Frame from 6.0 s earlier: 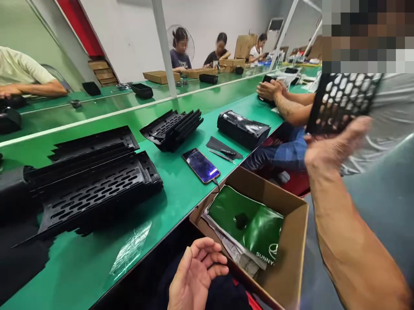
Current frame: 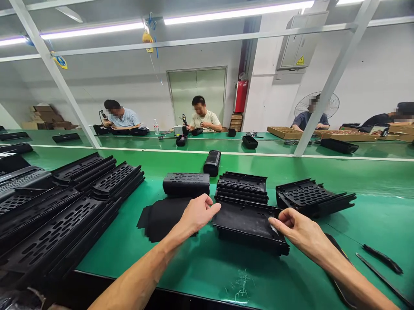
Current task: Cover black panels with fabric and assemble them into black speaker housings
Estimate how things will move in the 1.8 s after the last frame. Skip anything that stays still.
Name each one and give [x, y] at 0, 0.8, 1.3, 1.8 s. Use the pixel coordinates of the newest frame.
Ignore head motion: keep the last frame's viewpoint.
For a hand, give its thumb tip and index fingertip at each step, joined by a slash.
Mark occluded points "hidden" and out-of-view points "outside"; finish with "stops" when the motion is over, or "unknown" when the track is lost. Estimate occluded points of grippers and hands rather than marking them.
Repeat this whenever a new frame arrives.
black fabric sheet: [247, 220] [251, 230] outside outside
black perforated panel: [251, 231] [249, 233] outside outside
left hand: [218, 206]/[213, 210] [220, 205]/[212, 213] outside outside
right hand: [269, 218]/[280, 224] [283, 219]/[282, 215] outside outside

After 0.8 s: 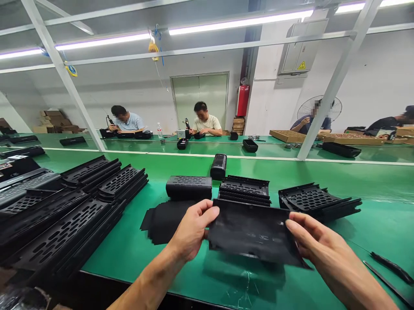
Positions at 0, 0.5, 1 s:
black fabric sheet: [254, 232] outside outside
black perforated panel: [251, 236] outside outside
left hand: [223, 207]/[214, 215] outside outside
right hand: [285, 222]/[285, 218] outside outside

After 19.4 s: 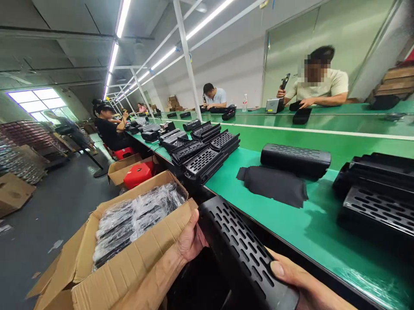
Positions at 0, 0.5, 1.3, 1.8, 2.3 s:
black speaker housing: [245, 254] [233, 255] [225, 253] [233, 252] [238, 253]
left hand: [195, 209]/[214, 214] [188, 227]/[198, 213] [182, 239]/[189, 218] [197, 242]/[194, 216] [194, 241]/[192, 213]
right hand: [275, 262]/[245, 242] [259, 259]/[243, 243] [246, 243]/[239, 242] [255, 243]/[245, 239] [273, 241]/[254, 238]

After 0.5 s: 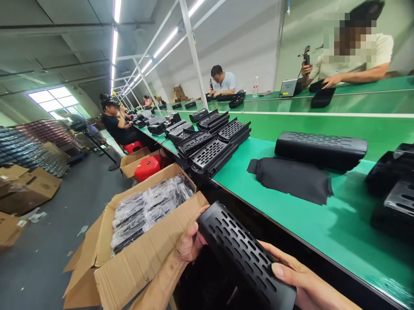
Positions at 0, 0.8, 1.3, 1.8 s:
black speaker housing: [245, 257] [236, 254] [244, 254] [250, 256]
left hand: [196, 224]/[206, 210] [190, 237]/[197, 215] [205, 244]/[202, 213] [202, 244]/[200, 211]
right hand: [275, 264]/[256, 244] [259, 244]/[251, 241] [269, 245]/[257, 238] [291, 246]/[268, 239]

